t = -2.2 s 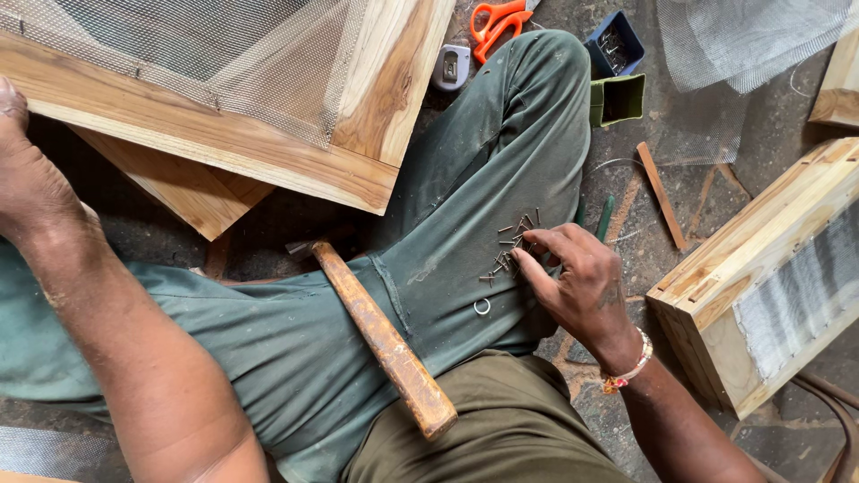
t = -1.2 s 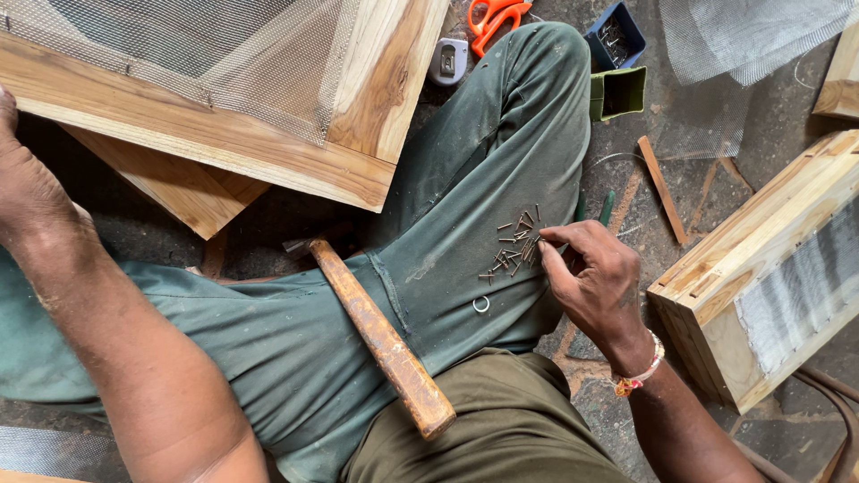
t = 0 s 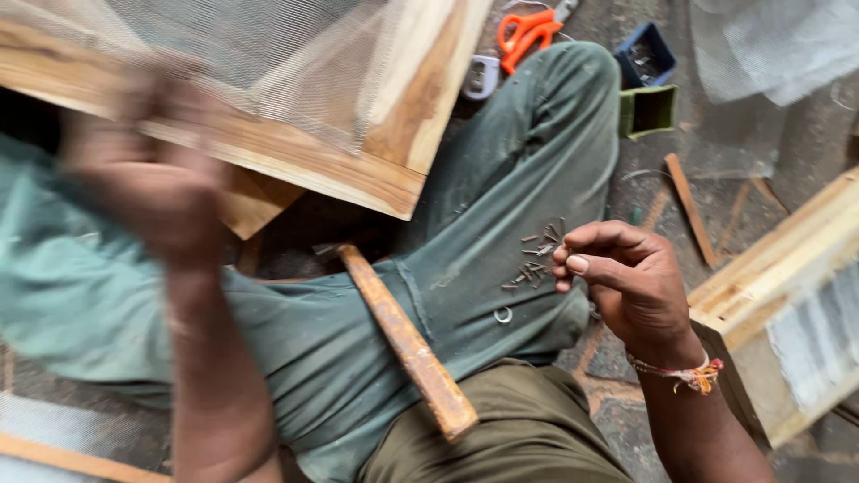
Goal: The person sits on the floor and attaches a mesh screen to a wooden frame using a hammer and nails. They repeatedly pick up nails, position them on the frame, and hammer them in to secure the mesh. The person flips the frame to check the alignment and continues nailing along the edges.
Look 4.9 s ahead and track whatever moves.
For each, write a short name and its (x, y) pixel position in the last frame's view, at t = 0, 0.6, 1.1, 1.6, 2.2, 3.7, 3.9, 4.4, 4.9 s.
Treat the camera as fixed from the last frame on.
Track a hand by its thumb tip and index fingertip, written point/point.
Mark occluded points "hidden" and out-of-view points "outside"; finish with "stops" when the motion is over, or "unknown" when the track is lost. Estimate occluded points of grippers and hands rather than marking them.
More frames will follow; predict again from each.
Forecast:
wooden-handled hammer: (399, 333) (399, 333) (425, 308) (445, 301) (508, 187) (444, 95) (447, 108) (425, 121) (415, 130)
wooden frame with mesh screen: (262, 64) (262, 64) (269, 44) (269, 50) (260, 46) (251, 44) (255, 42) (245, 33) (243, 42)
small metal nail: (564, 252) (489, 225) (322, 99) (324, 103) (321, 108) (311, 110) stops
left hand: (199, 116)/(193, 101) (472, 224)/(472, 209) (323, 95)/(317, 91) (323, 102)/(319, 93) (322, 110)/(312, 107) (310, 109)/(302, 102) (313, 112)/(305, 109) stops
right hand: (580, 257)/(574, 236) (494, 227)/(499, 198) (410, 335)/(392, 263) (447, 340)/(415, 285) (543, 263)/(511, 177) (499, 144)/(457, 91) (494, 170)/(462, 109) (459, 192)/(443, 118) (450, 200)/(436, 133)

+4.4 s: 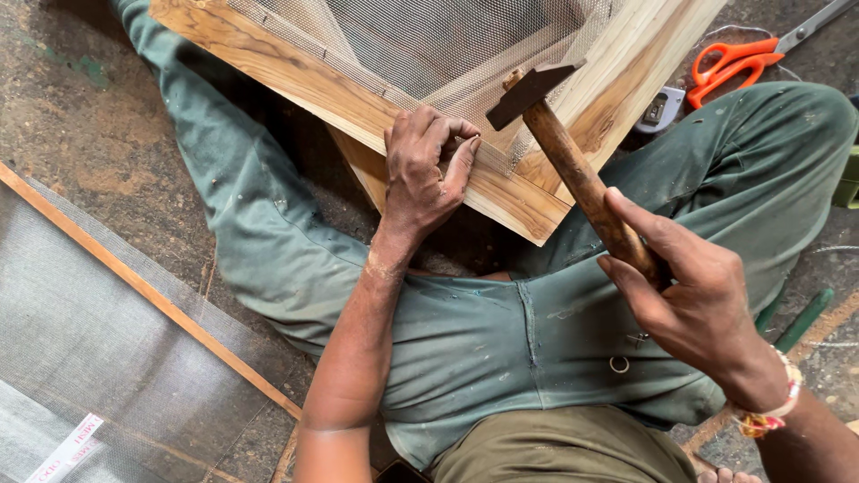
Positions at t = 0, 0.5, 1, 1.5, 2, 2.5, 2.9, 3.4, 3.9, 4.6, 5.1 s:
wooden-handled hammer: (593, 199) (577, 207) (577, 207) (572, 204) (576, 200) (586, 201) (584, 210) (572, 219) (565, 232) (547, 241) (558, 241)
wooden frame with mesh screen: (443, 60) (438, 68) (436, 67) (432, 68) (438, 69) (439, 53) (449, 69) (449, 66) (454, 64) (462, 65) (455, 50)
small metal nail: (478, 136) (476, 138) (474, 136) (464, 141) (471, 141) (446, 158) stops
left hand: (476, 140)/(471, 138) (479, 140)/(469, 137) (475, 140)/(468, 137) (470, 142)/(463, 138) (475, 140)/(467, 138) (422, 116)/(413, 98) (403, 96)/(388, 69) (396, 96)/(379, 72) (394, 99)/(374, 74) (391, 99)/(376, 75) (384, 96)/(370, 70)
right hand: (605, 266)/(615, 189) (591, 272)/(602, 204) (592, 269)/(603, 200) (602, 263)/(597, 194) (615, 250)/(611, 201) (623, 250)/(630, 205) (615, 257)/(616, 213) (612, 268)/(611, 206) (624, 274)/(616, 201) (613, 251)/(590, 222) (624, 245)/(591, 218)

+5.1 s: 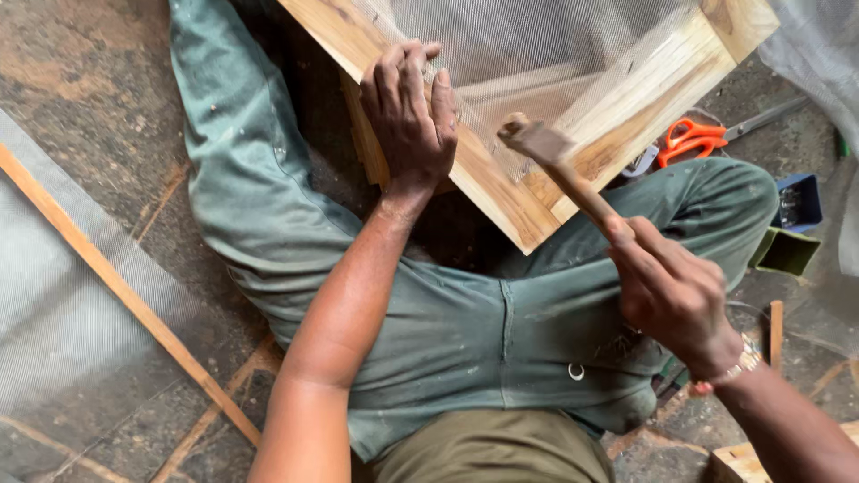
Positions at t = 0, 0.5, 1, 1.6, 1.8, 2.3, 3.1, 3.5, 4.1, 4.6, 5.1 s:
wooden-handled hammer: (607, 219) (530, 353) (548, 376) (548, 376) (548, 376) (548, 376) (548, 376) (548, 376) (548, 376) (548, 376) (477, 384)
wooden frame with mesh screen: (523, 56) (536, 34) (553, 6) (526, 1) outside (513, 113) (513, 113) (513, 113) (513, 113) (513, 113) (506, 118)
small metal nail: hidden hidden hidden hidden hidden hidden (678, 371) (672, 374) (620, 365) (531, 255) (452, 157)
left hand: (438, 79)/(432, 51) (416, 68)/(326, 30) (419, 2)/outside (376, 17)/outside (365, 19)/outside (418, 105)/(409, 80) (532, 402)/(532, 377) (544, 397)/(547, 369) (598, 375)/(603, 356) (527, 283)/(527, 275) (447, 156)/(446, 159)
right hand: (622, 248)/(610, 217) (536, 390)/(520, 331) (664, 158)/(685, 168) (613, 200)/(694, 180) (614, 218)/(689, 188) (759, 353)/(763, 345) (680, 383)/(690, 371) (674, 382)/(686, 380) (638, 378)/(665, 358) (544, 356)/(562, 317) (453, 357)/(459, 294)

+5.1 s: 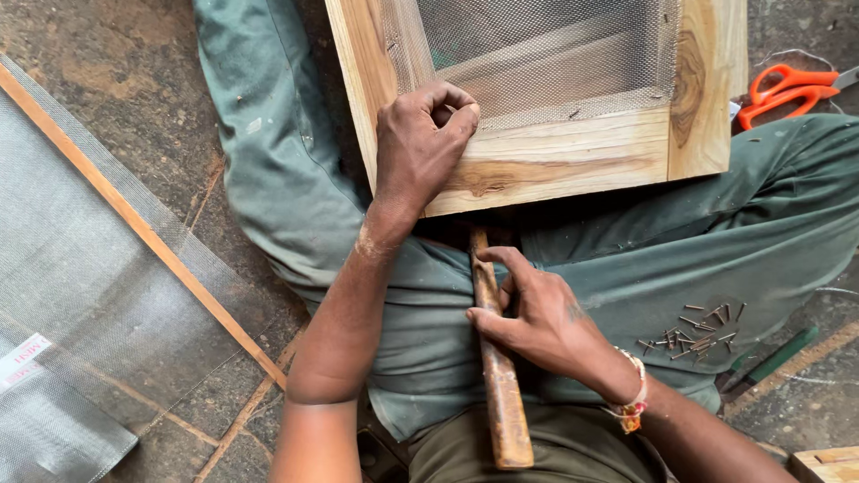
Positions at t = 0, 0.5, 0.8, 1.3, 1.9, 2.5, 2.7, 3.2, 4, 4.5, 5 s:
wooden-handled hammer: (494, 342) (568, 346) (657, 309) (595, 61) (587, 61) (609, 58) (612, 72) (606, 88) (572, 150) (568, 144) (586, 157)
wooden frame with mesh screen: (537, 60) (532, 62) (535, 55) (520, 27) (517, 20) (520, 15) (522, 17) (523, 11) (511, 16) (504, 19) (503, 8)
small metal nail: (476, 107) (474, 110) (478, 110) (462, 113) (453, 109) (456, 103) (459, 103) (460, 104) (448, 117) stops
left hand: (471, 107)/(471, 110) (470, 108)/(470, 111) (477, 112)/(470, 114) (470, 118)/(460, 126) (464, 118)/(454, 126) (463, 120)/(464, 96) (461, 118)/(460, 105) (467, 118)/(461, 109) (460, 117)/(451, 117) (455, 121)/(449, 118) (455, 122)/(454, 118)
right hand: (474, 314)/(483, 253) (553, 352)/(546, 296) (672, 382)/(702, 286) (624, 118)/(607, 39) (634, 103)/(599, 46) (657, 108)/(630, 48) (651, 126)/(630, 64) (635, 145)/(621, 72) (600, 172)/(575, 131) (606, 166)/(589, 130) (622, 174)/(592, 134)

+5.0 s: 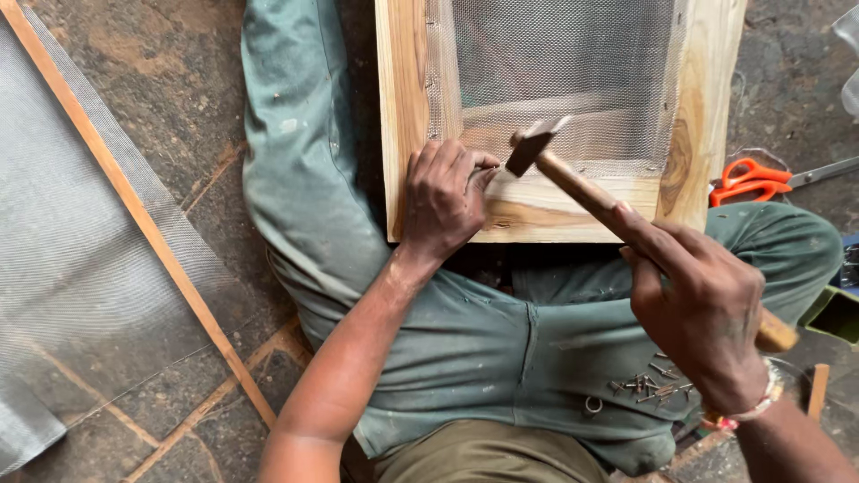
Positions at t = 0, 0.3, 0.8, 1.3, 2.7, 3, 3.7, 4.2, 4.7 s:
wooden-handled hammer: (631, 228) (627, 226) (602, 232) (591, 222) (622, 208) (620, 217) (622, 221) (569, 317) (521, 382)
wooden frame with mesh screen: (557, 81) (559, 76) (554, 82) (545, 88) (555, 75) (557, 77) (553, 75) (585, 4) outside
small metal nail: (499, 166) (498, 165) (503, 158) (508, 150) stops
left hand: (490, 166)/(489, 162) (481, 164)/(487, 152) (431, 95)/(385, 52) (439, 95)/(385, 51) (444, 89)/(391, 45) (443, 92)/(389, 48) (444, 94)/(389, 46) (427, 67)/(398, 26) (612, 56)/outside
right hand: (638, 246)/(624, 207) (638, 241)/(635, 210) (645, 241)/(600, 212) (626, 222)/(606, 201) (637, 231)/(636, 201) (633, 235)/(630, 193) (647, 228)/(621, 206) (580, 357)/(582, 294) (520, 409)/(525, 350)

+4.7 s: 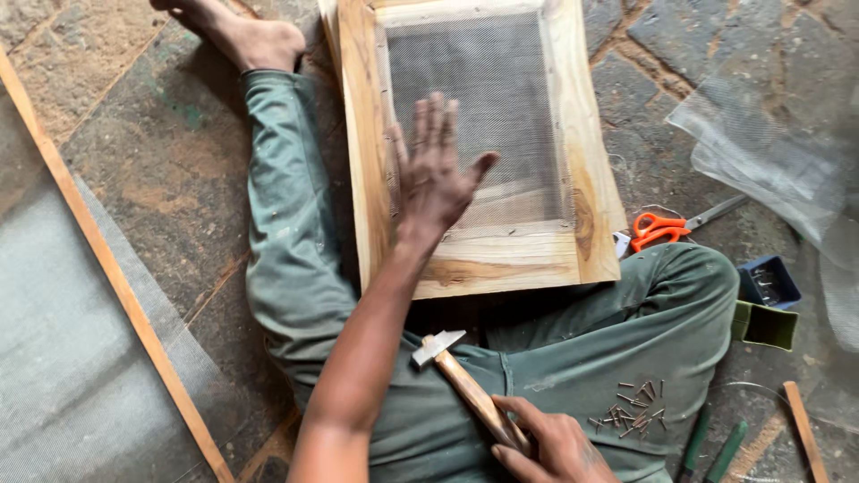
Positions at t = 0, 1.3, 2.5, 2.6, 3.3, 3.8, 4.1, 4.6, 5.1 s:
wooden-handled hammer: (490, 416) (433, 400) (433, 400) (433, 400) (433, 400) (433, 400) (433, 400) (433, 400) (492, 410)
wooden frame with mesh screen: (472, 127) (496, 194) (496, 194) (496, 194) (496, 194) (496, 194) (496, 194) (496, 194) (458, 174)
small metal nail: hidden hidden hidden hidden (629, 408) (623, 414) (601, 415) (479, 294) (456, 214)
left hand: (491, 161)/(447, 103) (540, 398)/(541, 388) (512, 392)/(517, 370) (510, 393)/(515, 371) (511, 395)/(517, 374) (516, 395)/(522, 375) (559, 398)/(565, 373) (469, 299)/(474, 285) (455, 210)/(452, 211)
right hand: (502, 451)/(495, 395) (668, 392)/(671, 380) (627, 426)/(637, 413) (625, 422)/(637, 410) (630, 417)/(639, 403) (627, 419)/(629, 414) (615, 426)/(614, 420) (478, 366)/(471, 344) (458, 372)/(453, 357)

